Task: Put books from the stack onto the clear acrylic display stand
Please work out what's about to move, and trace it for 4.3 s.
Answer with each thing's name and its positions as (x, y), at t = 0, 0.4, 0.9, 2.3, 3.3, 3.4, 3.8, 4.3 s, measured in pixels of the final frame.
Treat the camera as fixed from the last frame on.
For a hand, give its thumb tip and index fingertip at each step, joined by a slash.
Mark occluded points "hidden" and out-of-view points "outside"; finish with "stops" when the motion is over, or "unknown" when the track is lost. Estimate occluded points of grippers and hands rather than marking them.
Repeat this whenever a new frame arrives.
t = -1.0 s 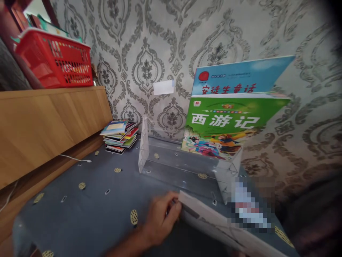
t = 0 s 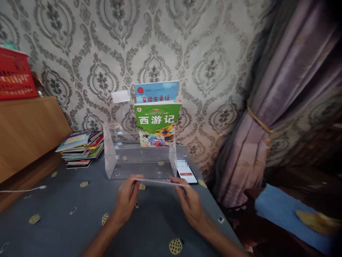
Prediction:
white booklet with gray lines: (159, 183) (159, 151) (160, 125) (157, 130) stops
left hand: (138, 181)/(143, 179) (140, 152)/(144, 151) (141, 129)/(141, 131) (140, 131)/(140, 134) (132, 143)/(132, 144) (114, 149)/(115, 150) (81, 148)/(78, 143) (77, 146)/(80, 143)
right hand: (177, 186)/(170, 181) (178, 154)/(172, 148) (176, 130)/(172, 133) (171, 134)/(170, 134) (167, 148)/(166, 148) (159, 171)/(158, 171) (153, 203)/(149, 200) (152, 200)/(150, 200)

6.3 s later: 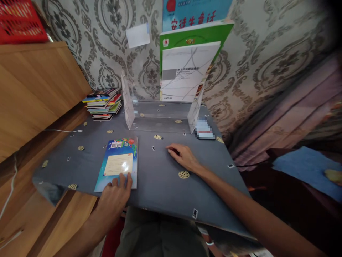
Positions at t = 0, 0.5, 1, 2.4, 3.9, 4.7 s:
small blue carp storybook: (118, 164) (121, 165) (146, 168) (186, 174) (191, 173) (190, 173)
left hand: (120, 190)/(129, 176) (106, 166)/(109, 161) (131, 161)/(135, 155) (199, 169)/(196, 155) (203, 168)/(197, 166) (203, 168)/(196, 165)
right hand: (169, 150)/(165, 150) (174, 146)/(170, 146) (185, 140)/(181, 139) (208, 145)/(204, 149) (211, 159)/(209, 159) (210, 159)/(208, 162)

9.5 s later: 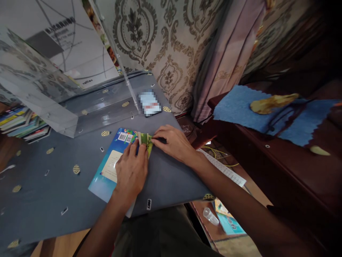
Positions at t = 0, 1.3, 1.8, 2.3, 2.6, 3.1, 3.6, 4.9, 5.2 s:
right hand: (151, 140)/(151, 141) (149, 141)/(151, 141) (148, 142)/(153, 141) (152, 141)/(151, 140) (149, 141)/(151, 141) (149, 140)/(151, 141) (149, 141)/(149, 141) (159, 144)/(153, 139) (160, 144)/(154, 140)

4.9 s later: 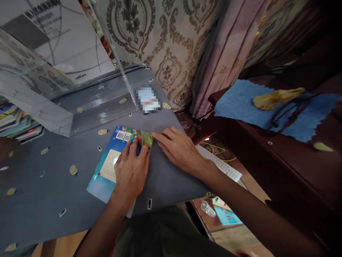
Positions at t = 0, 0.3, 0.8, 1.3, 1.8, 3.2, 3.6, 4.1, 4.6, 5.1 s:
small blue carp storybook: (120, 168) (120, 168) (120, 168) (120, 169) (123, 171) (126, 164) (124, 164) (132, 168) (129, 170) (131, 168)
left hand: (146, 152)/(147, 145) (145, 153)/(147, 145) (145, 155)/(154, 141) (150, 155)/(153, 142) (131, 155)/(135, 142) (142, 147)/(149, 139) (124, 138)/(129, 131) (121, 139)/(124, 132) (118, 140)/(124, 132) outside/(171, 212)
right hand: (159, 142)/(153, 137) (159, 142)/(153, 138) (158, 142)/(153, 139) (160, 141)/(152, 134) (161, 143)/(151, 137) (143, 147)/(142, 134) (141, 147)/(140, 136) (143, 139)/(136, 132) stops

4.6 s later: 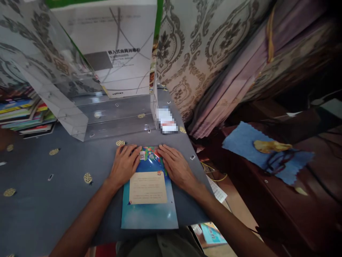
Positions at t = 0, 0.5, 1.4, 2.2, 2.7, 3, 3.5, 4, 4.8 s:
small blue carp storybook: (148, 187) (147, 184) (147, 182) (142, 213) (136, 229) (139, 222) (159, 152) (144, 140) (142, 147)
left hand: (140, 155)/(144, 148) outside/(189, 234) (133, 184)/(134, 167) (129, 202)/(135, 184) (126, 209)/(133, 192) (120, 211)/(130, 196) (145, 175)/(145, 159) (135, 164)/(135, 153) (133, 165)/(133, 151)
right hand: (164, 159)/(155, 151) (163, 158)/(155, 150) (161, 159)/(155, 150) (169, 227)/(161, 184) (160, 222)/(161, 197) (167, 198)/(161, 184) (171, 188)/(164, 170) (163, 163)/(157, 152) (164, 166)/(156, 156)

